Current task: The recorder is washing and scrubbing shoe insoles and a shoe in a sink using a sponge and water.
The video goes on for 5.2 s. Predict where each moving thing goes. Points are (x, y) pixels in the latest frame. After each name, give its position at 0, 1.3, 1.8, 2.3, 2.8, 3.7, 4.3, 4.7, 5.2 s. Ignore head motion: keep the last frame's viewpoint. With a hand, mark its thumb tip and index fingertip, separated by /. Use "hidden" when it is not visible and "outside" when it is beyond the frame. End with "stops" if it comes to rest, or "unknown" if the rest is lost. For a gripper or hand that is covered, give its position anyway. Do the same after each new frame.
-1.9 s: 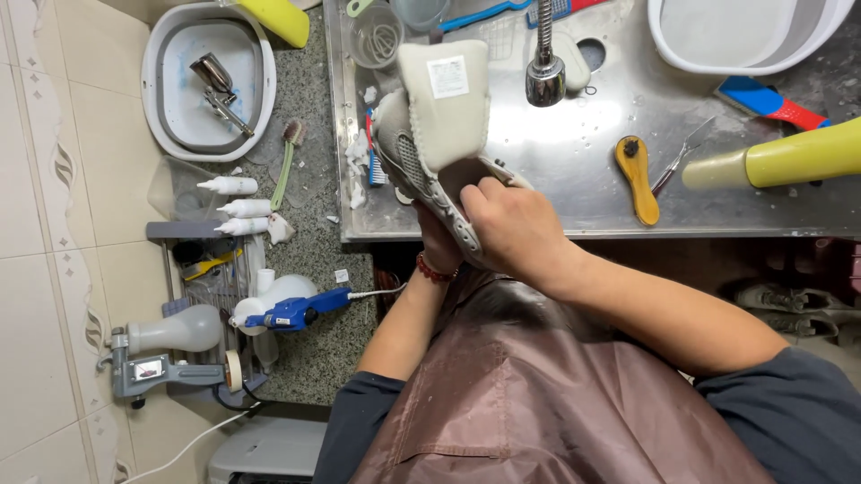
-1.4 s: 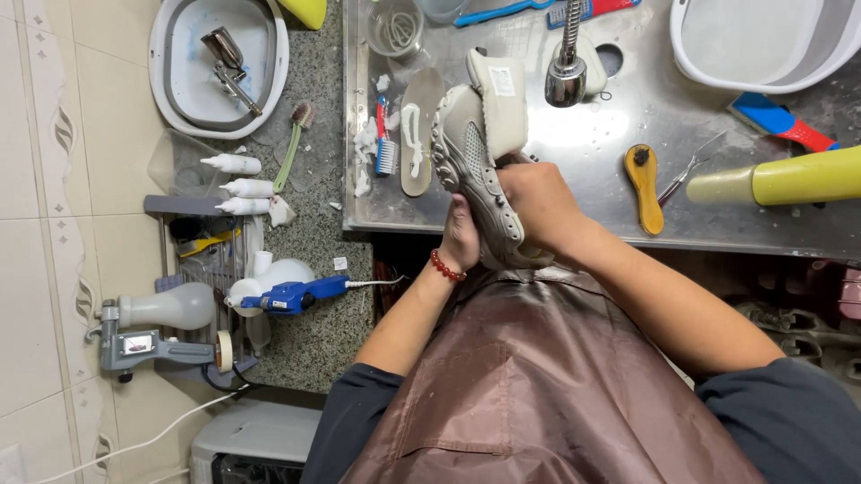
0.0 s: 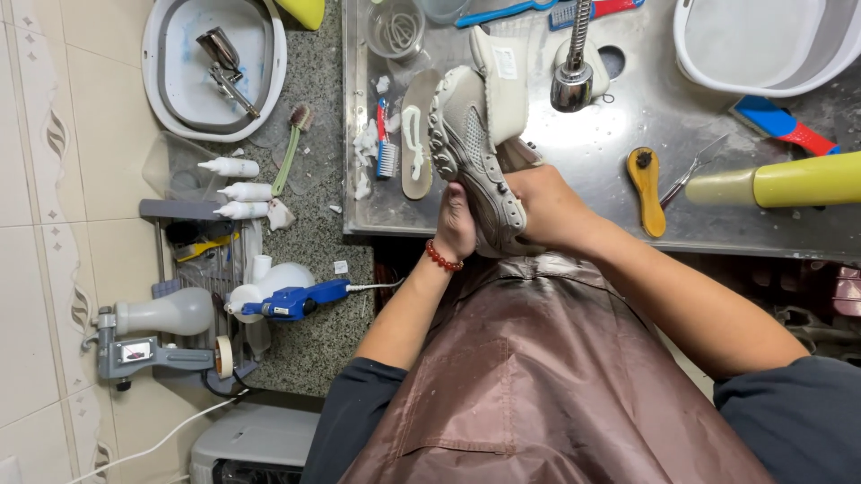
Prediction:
beige mesh sneaker: (482, 148) (444, 145) (455, 149) (453, 143) (442, 140) (483, 153) (491, 149) (491, 148) (488, 140)
left hand: (453, 186)/(486, 174) (416, 179)/(457, 151) (432, 199)/(463, 162) (436, 201)/(470, 170) (423, 198)/(456, 165) (439, 158)/(488, 152) (442, 153)/(491, 148) (454, 160)/(497, 147) (454, 150)/(499, 138)
right hand: (491, 209)/(488, 198) (481, 192)/(474, 145) (477, 205)/(472, 181) (482, 208)/(477, 196) (482, 205)/(467, 171) (507, 234)/(498, 217) (520, 256)/(512, 249) (497, 204)/(473, 165) (505, 204)/(474, 166)

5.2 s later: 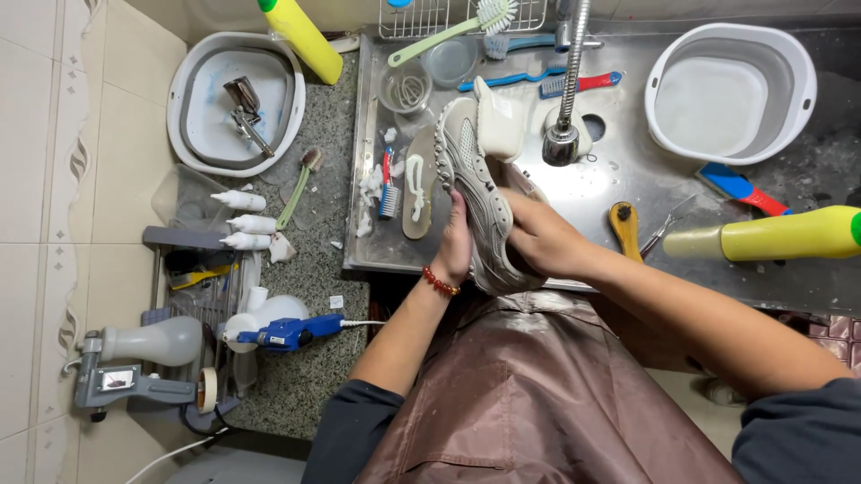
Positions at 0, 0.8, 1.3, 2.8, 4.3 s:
beige mesh sneaker: (482, 186) (466, 193) (485, 229) outside hidden
beige insole with yellow underside: (420, 183) (420, 183) (420, 183) (420, 183) (435, 164)
left hand: (452, 192)/(491, 184) (428, 202)/(470, 189) (439, 217)/(480, 202) outside (442, 214)/(417, 200)
right hand: (496, 240)/(469, 205) (499, 255)/(483, 232) (530, 208)/(537, 136) (506, 198)/(508, 192) (595, 201)/(599, 193)

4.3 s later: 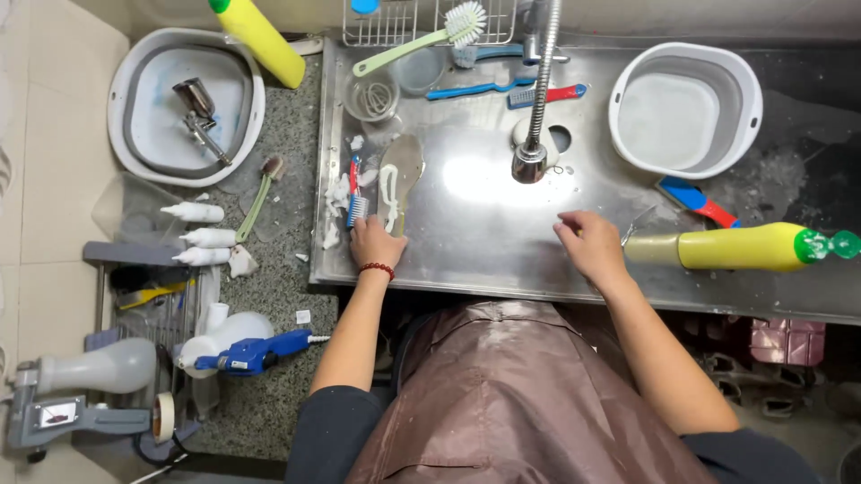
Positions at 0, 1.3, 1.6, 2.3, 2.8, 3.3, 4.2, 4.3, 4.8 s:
beige insole with yellow underside: (398, 186) (451, 214) (465, 206) (473, 214) (495, 229) (491, 240) (478, 239) (495, 225) (479, 236)
white scrub brush with teal bristles: hidden (468, 181) (509, 148) (525, 192) (544, 229) (544, 236) (506, 206) (473, 227) (483, 223)
left hand: (405, 236)/(379, 221) (442, 253)/(429, 224) (437, 252)/(428, 228) (427, 263)/(444, 250) (453, 265)/(472, 251) (422, 196)/(419, 186) (451, 265)/(445, 255) stops
right hand: (554, 228)/(557, 220) (464, 199)/(474, 165) (500, 163)/(517, 129) (534, 183)/(524, 178) (547, 227)/(554, 214) (544, 234)/(556, 219) (500, 221)/(513, 187) (471, 244)/(476, 209) (488, 242)/(480, 211)

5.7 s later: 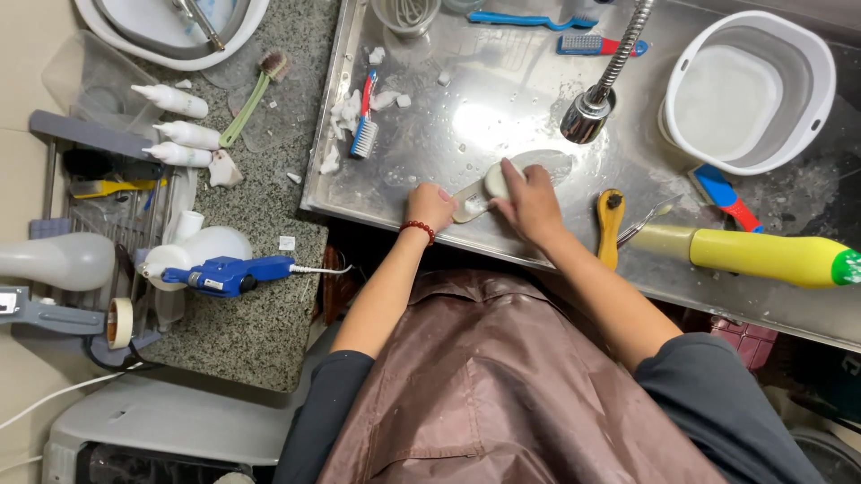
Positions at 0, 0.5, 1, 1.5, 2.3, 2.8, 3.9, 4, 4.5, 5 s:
beige insole with yellow underside: (509, 183) (512, 172) (516, 167) (518, 171) (496, 178) (506, 171) (512, 160) (511, 169) stops
white scrub brush with teal bristles: (498, 180) (489, 174) (463, 196) (473, 192) (536, 152) (538, 145) (504, 164) (541, 136) (540, 131) (530, 134)
left hand: (458, 199)/(452, 202) (456, 201)/(452, 203) (452, 199)/(454, 199) (452, 198)/(453, 198) (449, 202)/(447, 202) (480, 210)/(492, 193) (482, 210)/(489, 200) (476, 212)/(491, 190) stops
right hand: (494, 200)/(505, 162) (486, 195)/(498, 152) (471, 215)/(457, 181) (482, 207)/(470, 177) (526, 172)/(546, 141) (525, 154)/(555, 129) (500, 188)/(506, 146) (531, 152)/(540, 126) (527, 146)/(538, 125) (522, 152)/(533, 130)

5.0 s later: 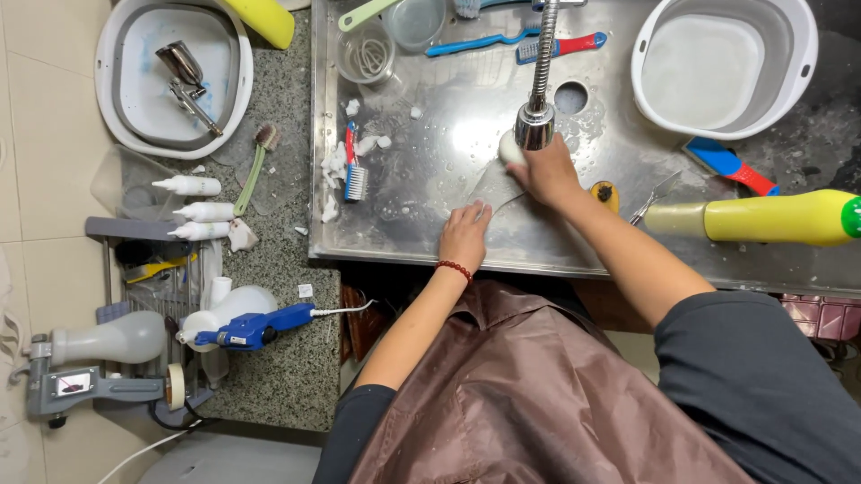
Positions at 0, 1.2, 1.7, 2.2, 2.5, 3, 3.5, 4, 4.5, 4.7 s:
beige insole with yellow underside: (498, 184) (507, 171) (506, 174) (500, 175) (500, 173) (501, 182) (517, 187) (495, 165) (491, 188) (491, 185)
white scrub brush with teal bristles: (511, 149) (521, 174) (521, 179) (513, 170) (511, 172) (507, 163) (568, 129) (542, 205) (482, 159) (488, 134)
left hand: (476, 232)/(488, 210) (502, 206)/(495, 165) (506, 205)/(495, 163) (502, 203)/(494, 162) (498, 204)/(489, 159) (502, 207)/(492, 185) (498, 208)/(496, 167) (509, 220)/(496, 184) (515, 248)/(500, 221) (514, 249)/(498, 224)
right hand: (507, 167)/(514, 144) (511, 186)/(532, 150) (509, 197)/(532, 160) (503, 183)/(526, 144) (505, 192)/(516, 152) (502, 182)/(511, 140) (556, 141)/(583, 101) (533, 214)/(549, 186) (492, 179)/(482, 146) (501, 164)/(485, 137)

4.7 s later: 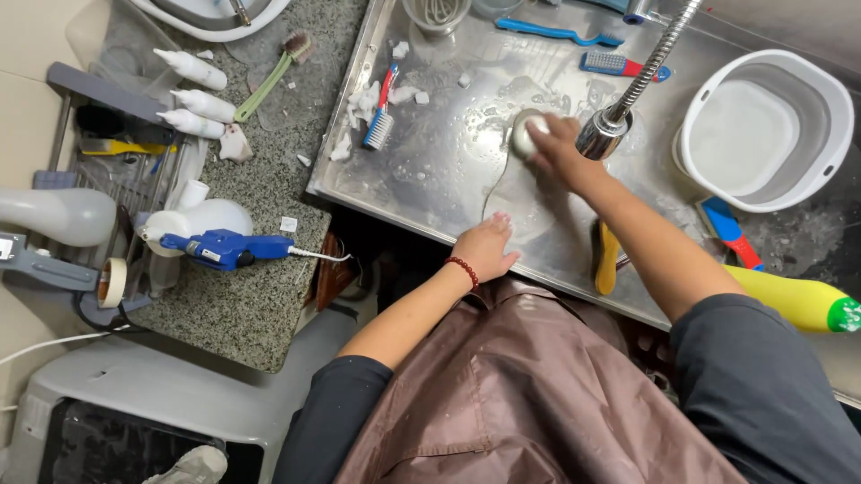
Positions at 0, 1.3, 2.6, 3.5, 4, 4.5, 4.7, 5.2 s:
beige insole with yellow underside: (513, 186) (508, 190) (522, 173) (514, 180) (516, 166) (519, 176) (518, 176) (519, 186)
white scrub brush with teal bristles: (529, 134) (510, 170) (510, 192) (529, 188) (510, 175) (528, 123) (527, 132) (528, 134)
left hand: (515, 255)/(507, 225) (519, 263)/(497, 222) (519, 260)/(497, 229) (504, 239)/(503, 221) (507, 236)/(504, 218) (511, 236)/(514, 196) (508, 235)/(513, 201) (510, 243)/(505, 188)
right hand: (530, 168)/(524, 136) (516, 189)/(506, 163) (505, 215)/(497, 194) (519, 202)/(542, 166) (503, 197)/(511, 160) (515, 138)/(534, 98) (516, 149)/(534, 108) (515, 147)/(531, 111)

